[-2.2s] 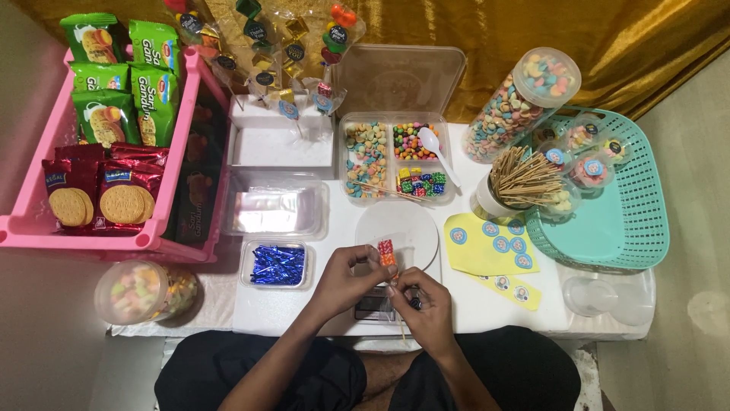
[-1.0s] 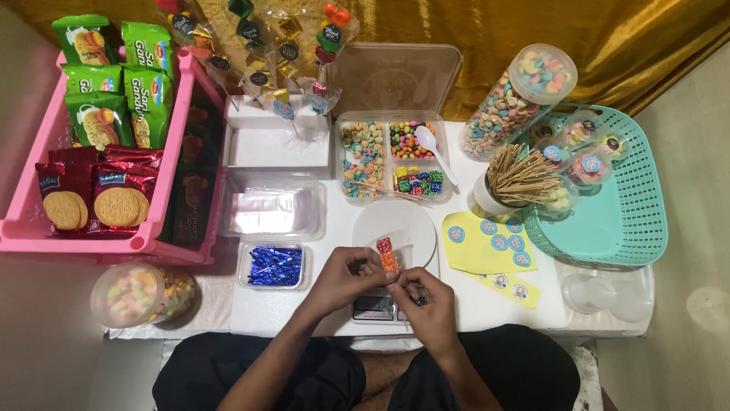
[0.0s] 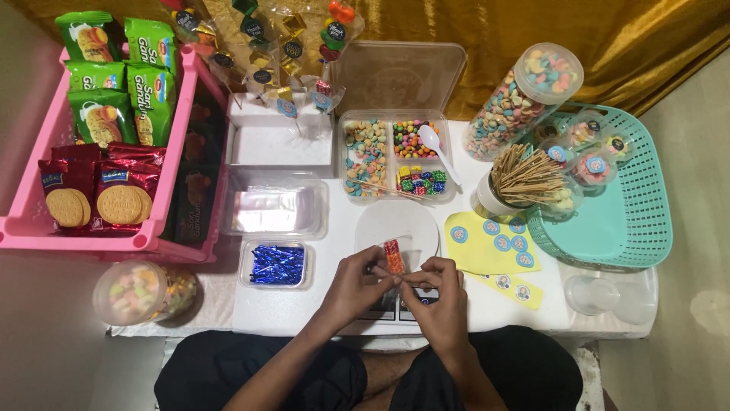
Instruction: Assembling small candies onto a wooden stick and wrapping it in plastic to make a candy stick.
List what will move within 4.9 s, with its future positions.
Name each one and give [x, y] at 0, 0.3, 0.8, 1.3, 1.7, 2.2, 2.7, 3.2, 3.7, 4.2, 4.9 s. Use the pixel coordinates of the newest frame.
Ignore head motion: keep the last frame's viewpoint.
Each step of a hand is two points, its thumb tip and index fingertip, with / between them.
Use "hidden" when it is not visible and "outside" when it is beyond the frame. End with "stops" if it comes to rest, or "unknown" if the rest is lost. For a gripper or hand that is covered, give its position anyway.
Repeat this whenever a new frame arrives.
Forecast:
plastic-wrapped red and orange candy stick: [395, 263] [394, 258] [388, 244] [376, 239] [384, 247] [387, 252] [382, 244] [404, 273] stops
left hand: [394, 284]/[389, 273] [397, 278]/[397, 265] [392, 263]/[374, 228] [380, 258]/[356, 226] [387, 267]/[362, 230] [387, 273]/[368, 232] [383, 264]/[360, 223] [396, 294]/[385, 241] [399, 292]/[387, 243] [399, 295]/[390, 246] [403, 288]/[398, 242]
right hand: [403, 290]/[422, 272] [404, 287]/[421, 265] [402, 286]/[398, 276] [400, 284]/[399, 266] [398, 286]/[399, 271] [396, 279]/[403, 280] [391, 297]/[393, 270] [404, 272]/[404, 275] [411, 265]/[409, 261] [406, 268]/[408, 252] [371, 263]/[368, 245]

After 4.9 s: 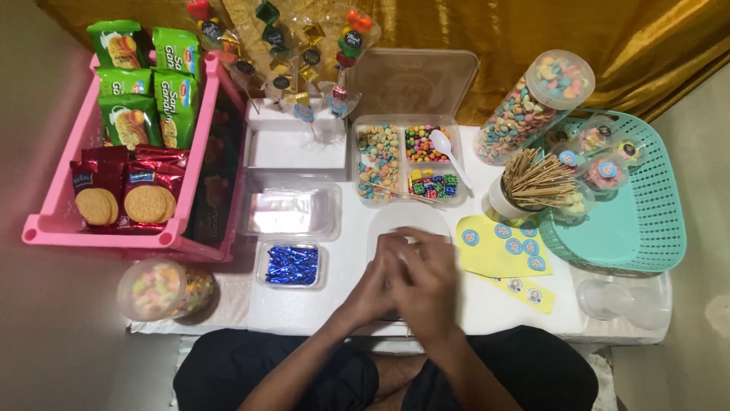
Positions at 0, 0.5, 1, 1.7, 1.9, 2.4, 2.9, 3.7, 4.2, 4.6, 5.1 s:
plastic-wrapped red and orange candy stick: [420, 270] [420, 268] [424, 270] [398, 241] [405, 251] [409, 258] [409, 255] [429, 255] [425, 260] [420, 252] [424, 264]
blue metallic twist tie: hidden hidden hidden [418, 277] [416, 270] [407, 273] [406, 268] [415, 265] [410, 267] [409, 266] [410, 276]
left hand: [415, 287]/[411, 243] [414, 283]/[401, 240] [413, 285]/[406, 245] [397, 259]/[374, 221] [402, 267]/[384, 225] [400, 279]/[388, 224] [402, 276]/[388, 225] [410, 272]/[416, 266] [405, 267]/[414, 266] [404, 267]/[410, 262] [405, 273]/[414, 276]
right hand: [387, 261]/[384, 243] [312, 258]/[312, 264] [300, 254]/[298, 248] [427, 279]/[423, 274] [422, 276]/[420, 274] [408, 278]/[410, 279] [407, 275]/[413, 278] [416, 277]/[424, 277] [413, 276]/[424, 280] [413, 275]/[416, 273] [424, 280]/[422, 265]

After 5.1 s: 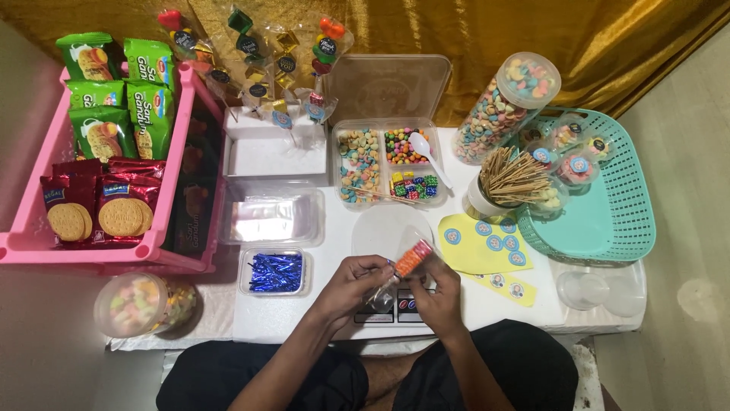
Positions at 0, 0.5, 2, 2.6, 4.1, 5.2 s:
plastic-wrapped red and orange candy stick: [408, 263] [416, 272] [422, 273] [422, 275] [402, 248] [416, 272]
left hand: [391, 273]/[399, 275] [400, 285]/[402, 282] [406, 287]/[406, 282] [405, 286]/[407, 281] [385, 262]/[393, 258] [395, 283]/[403, 277]
right hand: [410, 278]/[407, 264] [415, 268]/[409, 272] [409, 280]/[412, 272] [410, 281]/[411, 278] [399, 278]/[399, 271] [413, 287]/[413, 272]

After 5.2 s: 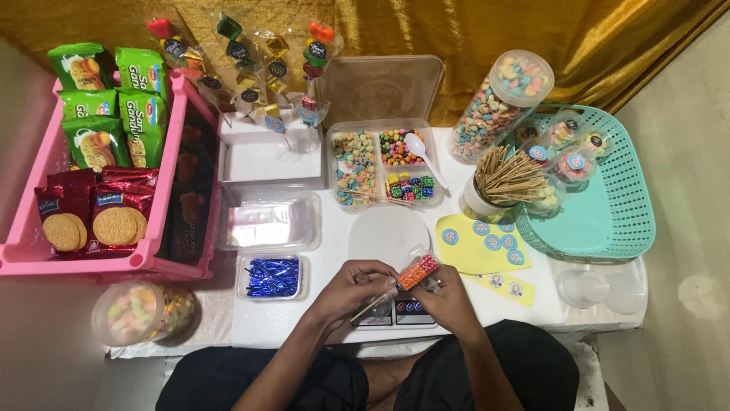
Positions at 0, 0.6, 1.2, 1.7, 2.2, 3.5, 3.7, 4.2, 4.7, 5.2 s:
plastic-wrapped red and orange candy stick: [413, 275] [414, 269] [413, 266] [412, 265] [407, 258] [393, 261] [391, 263] [393, 265] [396, 259] [389, 271]
blue metallic twist tie: [398, 284] [400, 280] [402, 278] [401, 276] [396, 270] [388, 275] [386, 276] [387, 276] [388, 272] [391, 270]
left hand: [392, 286]/[400, 280] [396, 281]/[399, 273] [398, 278]/[399, 268] [398, 276]/[399, 267] [394, 271]/[394, 266] [382, 277]/[385, 277] [379, 276]/[381, 275] [378, 271]/[383, 278] [378, 280]/[383, 274] [379, 274]/[374, 283]
right hand: [410, 290]/[411, 274] [410, 281]/[413, 263] [413, 274]/[414, 268] [411, 273]/[413, 271] [407, 272]/[406, 271] [388, 276]/[392, 276] [387, 277]/[392, 277] [391, 281]/[391, 276] [390, 273]/[390, 274] [390, 278]/[384, 277]

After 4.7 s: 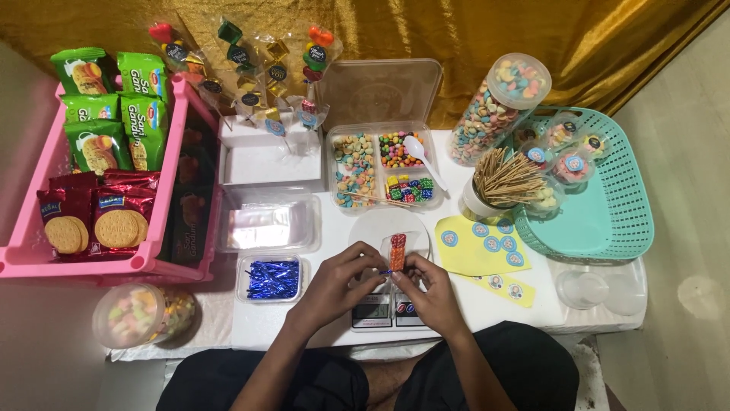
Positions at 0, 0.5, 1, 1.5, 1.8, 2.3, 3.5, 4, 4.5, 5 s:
plastic-wrapped red and orange candy stick: [397, 259] [390, 272] [399, 255] [390, 262] [392, 262] [386, 271] [383, 262] stops
left hand: [379, 280]/[383, 274] [380, 275]/[374, 283] [379, 274]/[386, 267] [381, 274]/[380, 276] [380, 276]/[379, 275] [370, 271]/[371, 258] [382, 263]/[379, 256] [385, 264]/[382, 251] stops
right hand: [391, 274]/[391, 274] [390, 279]/[385, 277] [395, 271]/[396, 273] [390, 275]/[395, 274] [392, 275]/[398, 275] [388, 280]/[392, 276] [384, 279]/[390, 277] [398, 271]/[396, 266] [457, 246]/[463, 233] [448, 239]/[451, 233]

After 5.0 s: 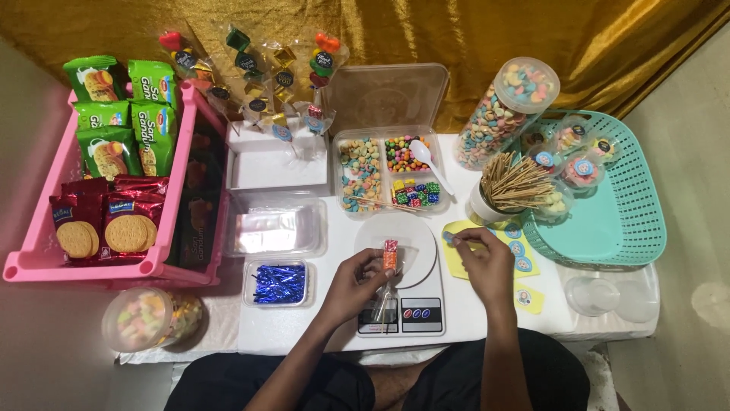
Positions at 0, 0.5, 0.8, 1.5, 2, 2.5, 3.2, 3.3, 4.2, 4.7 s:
plastic-wrapped red and orange candy stick: [390, 261] [393, 262] [394, 266] [394, 265] [399, 273] [400, 273] [391, 262] [391, 265] [390, 277] [391, 279]
blue metallic twist tie: [389, 276] hidden hidden hidden hidden hidden hidden hidden [388, 295] [391, 295]
round blue sticker: [449, 237] [400, 255] [400, 262] [394, 264] [399, 272] [397, 272] [392, 260] [393, 262] [389, 271] [391, 273]
left hand: [394, 272]/[389, 255] [396, 276]/[390, 258] [399, 275]/[392, 259] [397, 276]/[397, 264] [395, 281]/[398, 272] [399, 283]/[401, 276] [388, 268]/[393, 262] [388, 264]/[393, 266] [384, 263]/[386, 278] [383, 265]/[385, 281]
right hand: [455, 244]/[458, 238] [410, 261]/[409, 250] [407, 260]/[400, 253] [400, 261]/[400, 247] [399, 255]/[419, 224] [396, 256]/[420, 219] [394, 265]/[397, 257] [394, 267]/[396, 259] [395, 272]/[394, 273] [396, 271]/[397, 277]

